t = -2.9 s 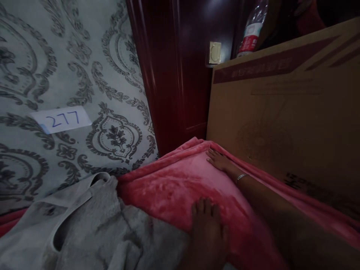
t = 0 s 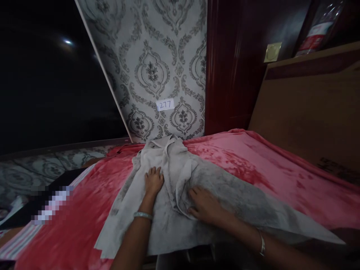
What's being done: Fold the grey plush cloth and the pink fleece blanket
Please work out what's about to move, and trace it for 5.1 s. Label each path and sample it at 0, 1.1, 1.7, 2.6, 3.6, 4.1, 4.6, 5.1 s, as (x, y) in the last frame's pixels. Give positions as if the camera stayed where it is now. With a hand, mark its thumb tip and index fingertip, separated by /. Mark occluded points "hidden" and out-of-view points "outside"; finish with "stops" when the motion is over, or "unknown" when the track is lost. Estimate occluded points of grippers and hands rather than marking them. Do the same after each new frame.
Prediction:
grey plush cloth: (180, 199) (196, 189) (196, 185) (198, 181) (185, 178) (192, 184) (189, 178) (192, 188)
left hand: (161, 174)/(160, 168) (159, 176)/(159, 167) (159, 172)/(158, 166) (157, 175)/(157, 167) (154, 182)/(154, 172) (156, 177)/(157, 168) (161, 170)/(160, 164) (161, 175)/(160, 166)
right hand: (188, 211)/(187, 196) (255, 115)/(256, 116) (255, 162)/(256, 158) (250, 154)/(246, 149) (227, 135)/(231, 130) (249, 155)/(248, 151) (283, 179)/(279, 170) (231, 204)/(222, 194)

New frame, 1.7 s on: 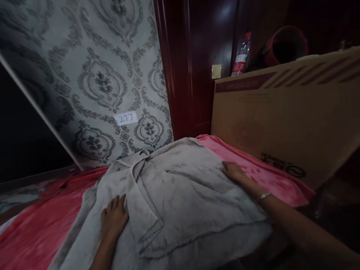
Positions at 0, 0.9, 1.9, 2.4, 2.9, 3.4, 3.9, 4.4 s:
grey plush cloth: (172, 206) (174, 200) (160, 195) (168, 203) (164, 201) (166, 215) (165, 214) (172, 203)
left hand: (124, 206)/(123, 196) (122, 210)/(122, 198) (119, 220)/(119, 205) (121, 213)/(122, 199) (127, 202)/(125, 193) (127, 209)/(125, 196) (127, 210)/(125, 198) (131, 207)/(126, 198)
right hand: (221, 169)/(221, 163) (215, 161)/(212, 157) (196, 145)/(199, 139) (216, 162)/(214, 157) (244, 181)/(239, 172) (205, 227)/(196, 216) (151, 229)/(150, 229) unknown

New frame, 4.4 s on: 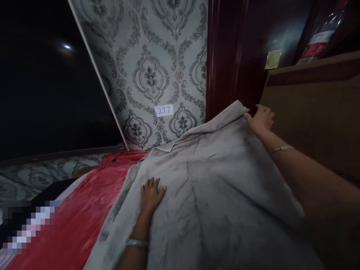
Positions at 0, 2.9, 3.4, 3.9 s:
grey plush cloth: (200, 195) (185, 174) (190, 178) (185, 174)
left hand: (162, 187)/(158, 179) (137, 157)/(137, 157) (138, 153)/(137, 153) (153, 149)/(152, 153)

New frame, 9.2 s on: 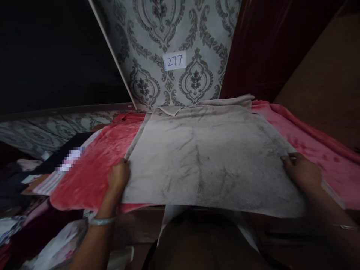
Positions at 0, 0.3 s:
right hand: (283, 157)/(288, 157) (289, 164)/(295, 167)

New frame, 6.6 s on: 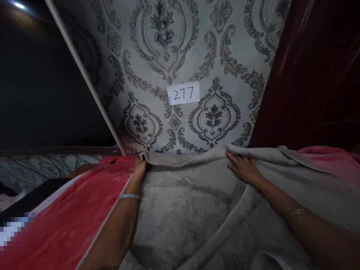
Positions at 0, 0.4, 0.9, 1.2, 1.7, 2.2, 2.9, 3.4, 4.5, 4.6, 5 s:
grey plush cloth: (217, 210) (216, 214) (218, 215) (217, 216) (218, 217) (211, 218) (220, 204) (220, 202) (216, 210) (221, 213) (216, 211)
right hand: (229, 164)/(226, 153) (230, 162)/(229, 150) (234, 158)/(234, 146) (234, 158)/(235, 144) (234, 161)/(233, 149) unknown

